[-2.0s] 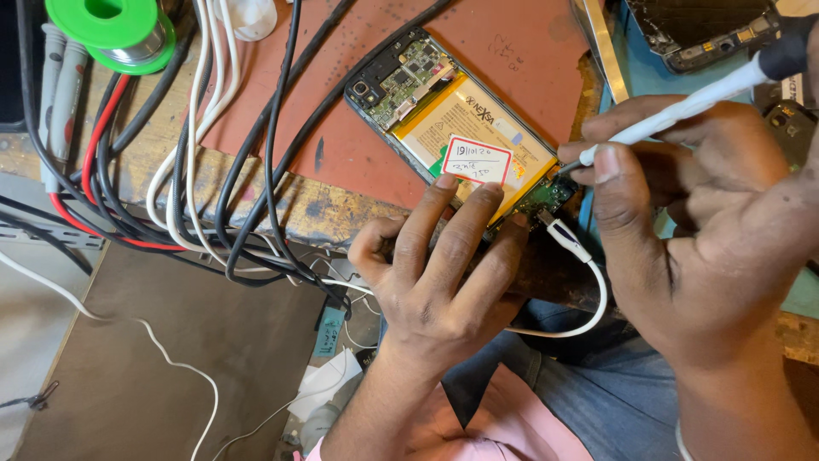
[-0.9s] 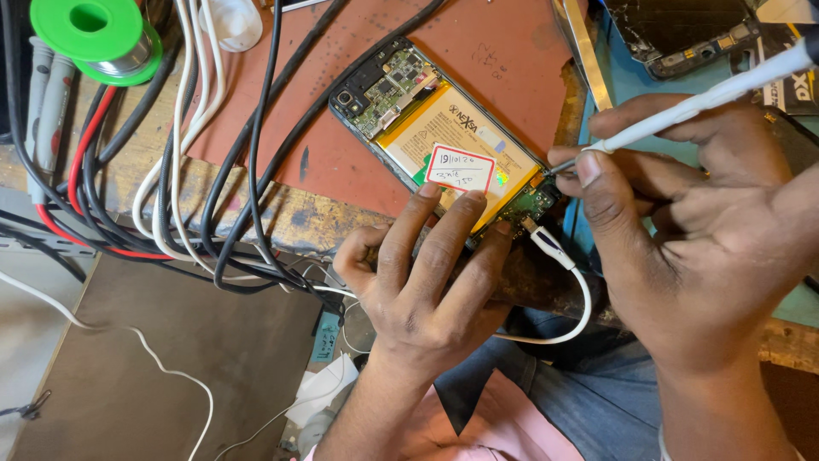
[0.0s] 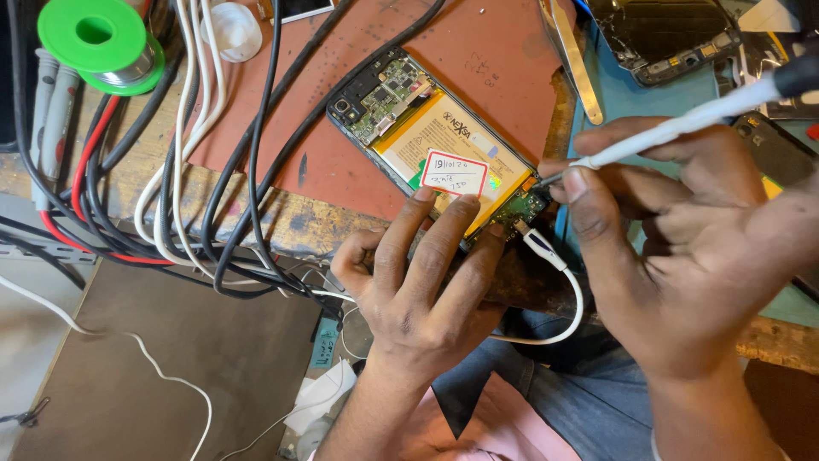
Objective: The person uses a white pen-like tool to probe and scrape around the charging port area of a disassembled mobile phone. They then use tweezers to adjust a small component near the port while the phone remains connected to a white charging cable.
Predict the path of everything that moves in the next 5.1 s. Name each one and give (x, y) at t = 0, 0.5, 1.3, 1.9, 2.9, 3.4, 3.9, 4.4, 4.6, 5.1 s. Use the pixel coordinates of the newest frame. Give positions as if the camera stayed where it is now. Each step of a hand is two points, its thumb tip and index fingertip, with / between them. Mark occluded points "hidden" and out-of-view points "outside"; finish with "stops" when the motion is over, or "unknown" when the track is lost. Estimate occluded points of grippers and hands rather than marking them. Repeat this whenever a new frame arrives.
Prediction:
white pen-like tool with black cap: (686, 123) (682, 161) (670, 173) (584, 282) (582, 295) (596, 312) (643, 307) (633, 268) (631, 271) (565, 238)
white charging cable: (576, 287) (576, 287) (576, 287) (562, 275) (572, 279) (589, 277) (591, 267) (583, 285) (582, 286) (572, 286)
left hand: (485, 266)/(492, 241) (486, 259)/(492, 243) (487, 255)/(492, 248) (487, 263)/(492, 247) (496, 255)/(503, 210) (520, 297)/(477, 213) (496, 243)/(480, 216) (499, 255)/(483, 217) (499, 260)/(486, 217) (511, 253)/(503, 226)
right hand: (584, 172)/(702, 106) (574, 213)/(614, 175) (570, 214)/(766, 126) (560, 287)/(583, 245) (553, 281)/(584, 245) (561, 254)/(591, 227) (595, 243)/(608, 219) (585, 230)/(600, 210) (587, 229)/(601, 211) (580, 261)/(557, 192)

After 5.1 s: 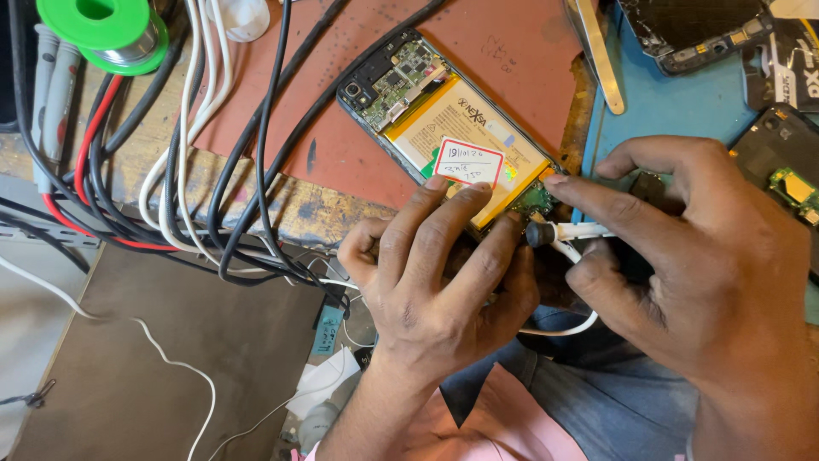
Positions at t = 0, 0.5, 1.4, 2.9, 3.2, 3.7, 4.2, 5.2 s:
white pen-like tool with black cap: (576, 232) (564, 234) (561, 237) (547, 228) (547, 232) (557, 233) hidden hidden
left hand: (520, 246)/(513, 218) (519, 262)/(510, 235) (470, 156)/(408, 85) (470, 145)/(416, 69) (461, 151)/(419, 73) (465, 143)/(423, 74) (461, 143)/(422, 73) (434, 138)/(422, 131)
right hand: (590, 256)/(569, 184) (568, 266)/(558, 195) (561, 260)/(563, 200) (539, 246)/(556, 196) (537, 251)/(556, 195) (550, 251)/(568, 183) (805, 284)/(813, 244) (748, 308)/(790, 281)

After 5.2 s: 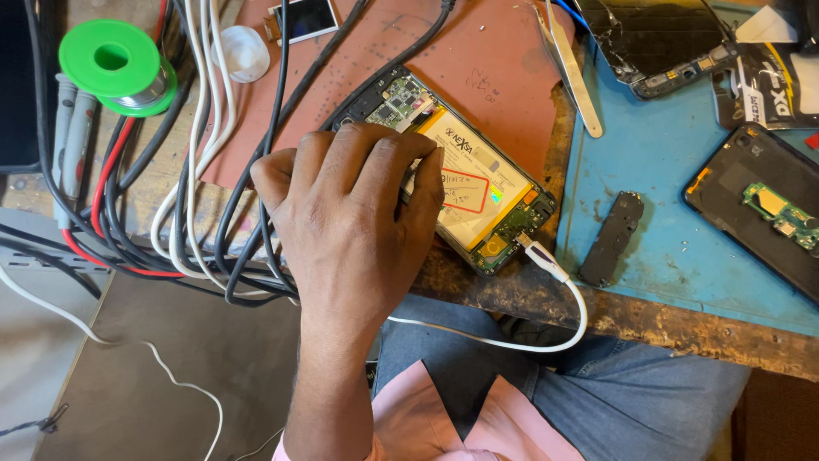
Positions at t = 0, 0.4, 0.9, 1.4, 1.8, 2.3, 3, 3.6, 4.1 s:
metal tweezers: (575, 77) (575, 77) (575, 77) (575, 77) (575, 77) (575, 77) (567, 49) (668, 97) (668, 101)
left hand: (428, 161)/(416, 154) (439, 162)/(421, 159) (478, 211)/(449, 199) (501, 286)/(474, 228) (504, 280)/(473, 232) (502, 276)/(472, 224) (502, 279)/(472, 224) (495, 235)/(477, 183) (573, 246)/(564, 211)
right hand: (745, 315)/(785, 286) (730, 310)/(785, 281) (641, 302)/(701, 246) (613, 294)/(682, 199) (618, 261)/(669, 210) (647, 252)/(670, 231) (564, 73)/(580, 36) (707, 106)/(672, 84) (715, 148)/(672, 120)

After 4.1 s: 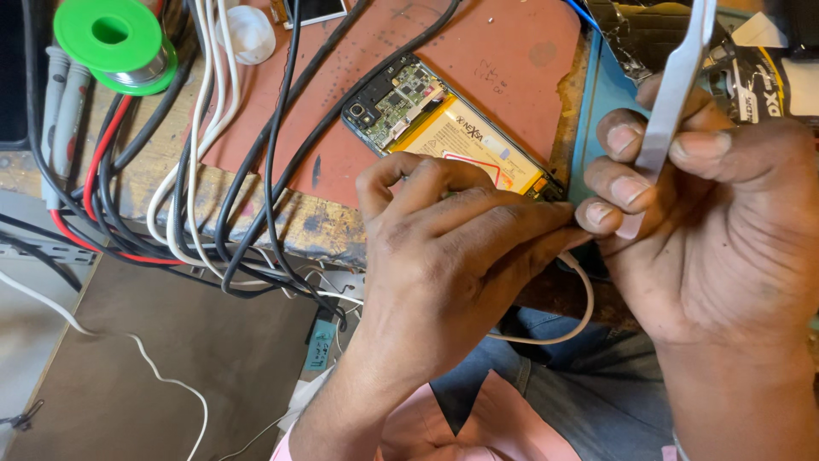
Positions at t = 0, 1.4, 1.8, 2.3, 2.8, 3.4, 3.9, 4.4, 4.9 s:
metal tweezers: (673, 96) (659, 290) (655, 265) (666, 295) (662, 310) stops
left hand: (575, 238)/(567, 203) (340, 359)/(316, 368) (440, 296)/(400, 271) (518, 278)/(470, 207) stops
right hand: (712, 146)/(670, 118) (617, 269)/(648, 237) (605, 258)/(639, 211) (597, 273)/(619, 261) (588, 282)/(612, 272) (584, 287)/(611, 262) (597, 291)/(623, 269) (588, 288)/(616, 273) (591, 282)/(613, 266)

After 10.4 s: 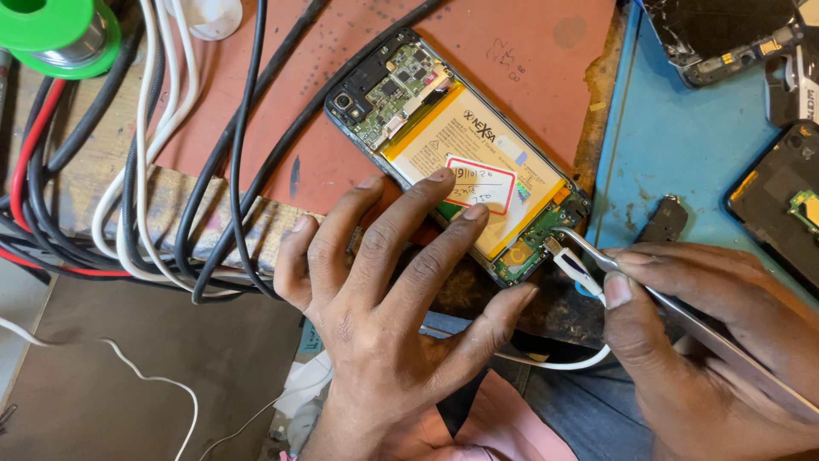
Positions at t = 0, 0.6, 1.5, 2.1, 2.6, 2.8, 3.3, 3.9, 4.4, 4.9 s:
metal tweezers: (696, 325) (698, 326) (688, 319) (688, 320) (685, 323) (683, 322) (672, 340) (673, 339) (671, 328) (670, 328)
right hand: (617, 290)/(644, 262) (613, 292)/(641, 263) (615, 281)/(646, 263) (612, 272)/(646, 248) (608, 287)/(637, 265) (606, 283)/(634, 263) (592, 292)/(623, 258) (596, 295)/(622, 265) (589, 295)/(619, 263) (592, 285)/(622, 256)

